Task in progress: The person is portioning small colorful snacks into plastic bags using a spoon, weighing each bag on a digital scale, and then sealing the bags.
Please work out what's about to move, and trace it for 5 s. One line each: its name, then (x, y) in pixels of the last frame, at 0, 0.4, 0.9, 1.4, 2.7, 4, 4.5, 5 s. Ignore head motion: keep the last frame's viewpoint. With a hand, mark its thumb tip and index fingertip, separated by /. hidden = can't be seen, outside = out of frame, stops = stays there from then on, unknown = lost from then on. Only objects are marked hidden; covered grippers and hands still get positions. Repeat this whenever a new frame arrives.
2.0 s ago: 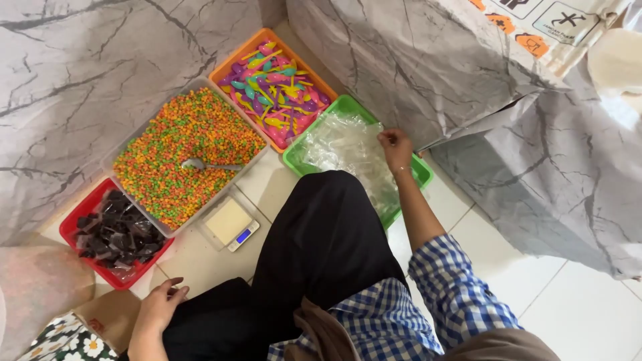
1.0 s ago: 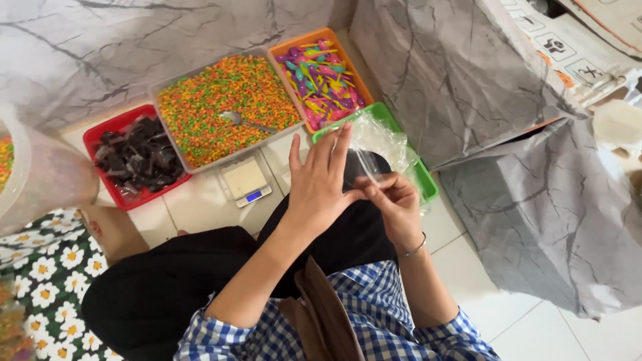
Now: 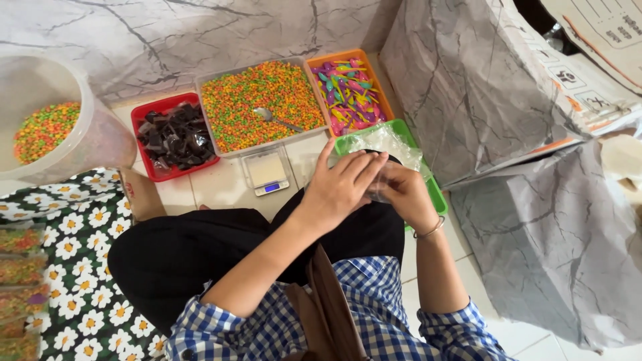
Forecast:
clear plastic zip bag: (369, 183) (364, 174) (357, 132) (338, 94) (334, 105) (211, 112) (230, 121) (240, 140)
metal spoon: (276, 119) (276, 119) (276, 119) (276, 119) (276, 119) (289, 90) (291, 111) (296, 123)
small purple plastic spoon: hidden hidden hidden hidden (356, 99) (211, 115) (226, 128) hidden
left hand: (367, 199)/(386, 154) (343, 187)/(342, 157) (354, 156)/(351, 118) (340, 104)/(334, 87) (349, 125)/(336, 93) (223, 116)/(200, 97) (244, 131)/(221, 107) (250, 149)/(236, 128)
right hand: (365, 187)/(367, 184) (379, 180)/(376, 172) (375, 135)/(374, 130) (367, 123)/(366, 120) (373, 96)/(368, 95) (314, 92)/(312, 89) (304, 110)/(303, 109) (315, 114)/(315, 114)

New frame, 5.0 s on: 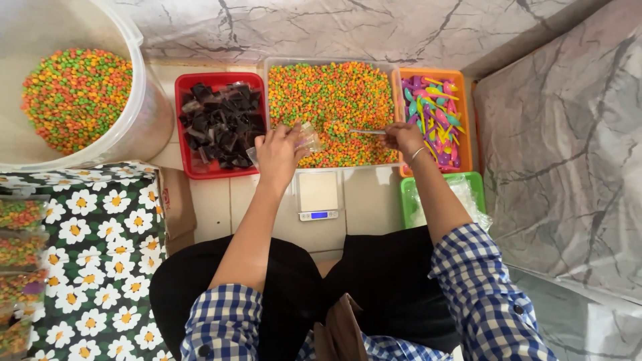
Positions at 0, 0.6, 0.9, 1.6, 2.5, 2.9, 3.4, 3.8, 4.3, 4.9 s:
clear plastic zip bag: (300, 141) (302, 141) (302, 135) (301, 124) (301, 133) (301, 124) (300, 123) (301, 129) (301, 133) (302, 127)
metal spoon: (361, 131) (347, 128) (334, 123) (350, 109) (348, 121) (339, 106) (339, 133) (340, 141) (351, 119) (351, 99)
left hand: (307, 155)/(300, 126) (310, 154)/(299, 124) (313, 153)/(295, 117) (307, 135)/(291, 113) (314, 153)/(294, 118) (318, 146)/(288, 111) (309, 139)/(291, 111) (311, 144)/(292, 114) (313, 153)/(291, 119) (322, 146)/(292, 113)
right hand: (387, 128)/(385, 127) (376, 117)/(374, 116) (358, 117)/(353, 120) (370, 115)/(367, 112) (382, 112)/(378, 112) (372, 107)/(364, 105) (363, 130)/(358, 132) (360, 137)/(357, 137) (387, 112)/(383, 113) (396, 101)/(387, 101)

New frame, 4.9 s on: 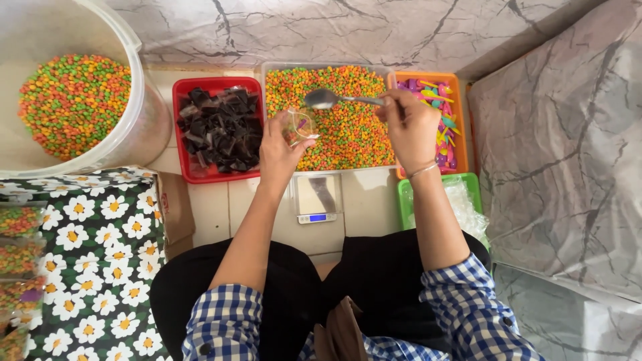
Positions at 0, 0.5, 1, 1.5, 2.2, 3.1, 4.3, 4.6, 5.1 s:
clear plastic zip bag: (298, 127) (292, 123) (291, 132) (298, 131) (298, 126) (339, 167) (305, 187) (295, 178) (296, 179)
metal spoon: (345, 98) (335, 141) (344, 129) (340, 122) (342, 135) (332, 132) stops
small purple plastic spoon: hidden (296, 120) hidden hidden hidden (342, 157) hidden hidden hidden
left hand: (318, 145)/(288, 113) (312, 137)/(282, 113) (302, 149)/(285, 117) (310, 151)/(285, 116) (318, 142)/(286, 109) (339, 200)/(324, 175) (282, 182)/(277, 180) (273, 177)/(270, 177) (270, 176)/(258, 179)
right hand: (389, 100)/(380, 100) (352, 143)/(351, 142) (378, 131)/(375, 131) (375, 120)/(368, 121) (362, 142)/(370, 131) (334, 207)/(347, 193) (422, 204)/(426, 191) (415, 204)/(417, 195) (406, 204)/(407, 198)

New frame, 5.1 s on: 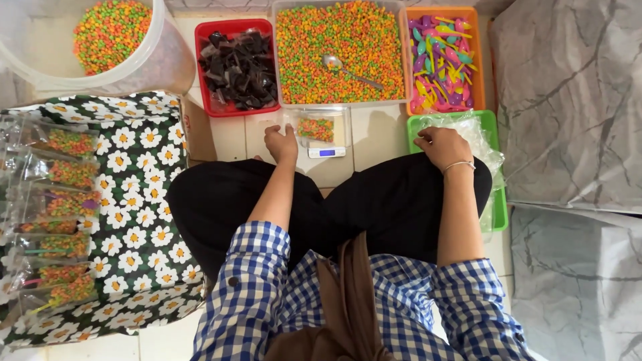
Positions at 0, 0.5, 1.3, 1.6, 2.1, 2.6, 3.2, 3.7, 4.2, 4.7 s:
clear plastic zip bag: (312, 127) (312, 127) (314, 127) (315, 116) (264, 97) (176, 68) (169, 61) (175, 62) (235, 96) (260, 132)
small purple plastic spoon: hidden hidden hidden hidden hidden hidden (173, 55) (181, 56) (232, 93) (256, 122)
small dark chocolate sachet: hidden hidden hidden hidden hidden hidden hidden (246, 67) (285, 77) (269, 124)
left hand: (288, 125)/(278, 128) (264, 127)/(260, 127) (302, 129)/(301, 124) (314, 107)/(314, 102) (255, 89)/(258, 90) (212, 73)/(156, 40) (202, 61)/(155, 40) (208, 63)/(161, 36) (267, 107)/(219, 66) (298, 140)/(244, 104)
right hand: (419, 142)/(421, 138) (420, 144)/(422, 141) (416, 144)/(417, 141) (381, 134)/(359, 112) (297, 104)/(261, 84) (242, 59)/(213, 35) (241, 114)/(237, 104) (252, 77)/(252, 58) (278, 74)/(275, 62) (275, 113)/(271, 100)

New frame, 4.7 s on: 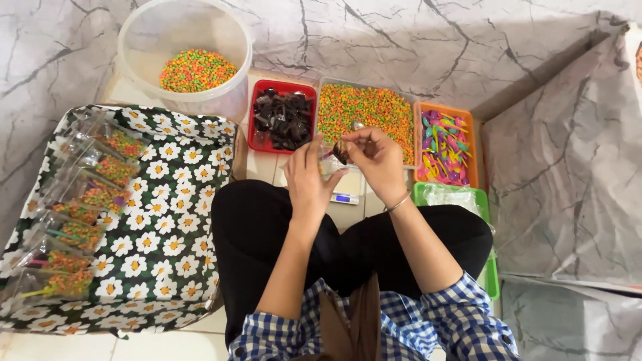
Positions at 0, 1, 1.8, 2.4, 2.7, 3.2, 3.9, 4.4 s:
clear plastic zip bag: (327, 160) (371, 207) (409, 252) (409, 258) (409, 256) (408, 257) (412, 252) (414, 251)
small purple plastic spoon: (325, 152) hidden (407, 231) hidden hidden hidden hidden hidden
small dark chocolate sachet: (340, 153) (372, 213) hidden hidden hidden hidden hidden hidden
left hand: (352, 174)/(323, 136) (388, 203)/(366, 163) (413, 255)/(396, 239) (422, 242)/(421, 224) (422, 245)/(416, 235) (425, 245)/(416, 241) (423, 238)/(419, 211) (417, 238)/(420, 234)
right hand: (348, 146)/(346, 137) (381, 228)/(379, 207) (420, 245)/(424, 239) (428, 241)/(434, 221) (427, 252)/(431, 237) (417, 261)/(429, 253) (432, 238)/(432, 228) (425, 241)/(429, 231)

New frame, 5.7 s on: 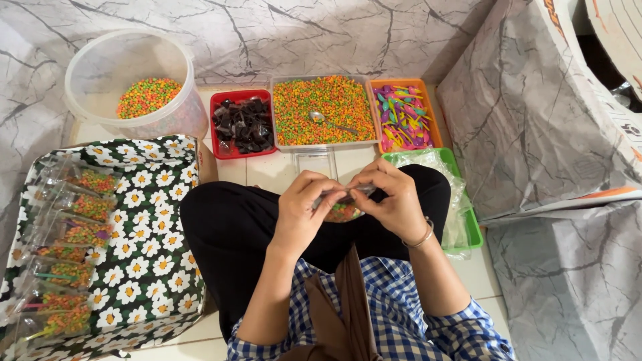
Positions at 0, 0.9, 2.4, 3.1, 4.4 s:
clear plastic zip bag: (343, 206) (344, 206) (292, 205) (270, 216) (285, 219)
left hand: (342, 191)/(341, 187) (341, 193)/(341, 191) (292, 198)/(289, 191) (263, 208)/(262, 207) (278, 206)/(278, 203)
right hand: (351, 192)/(350, 187) (352, 193)/(352, 188) (303, 198)/(299, 187) (275, 205)/(274, 197) (287, 204)/(288, 198)

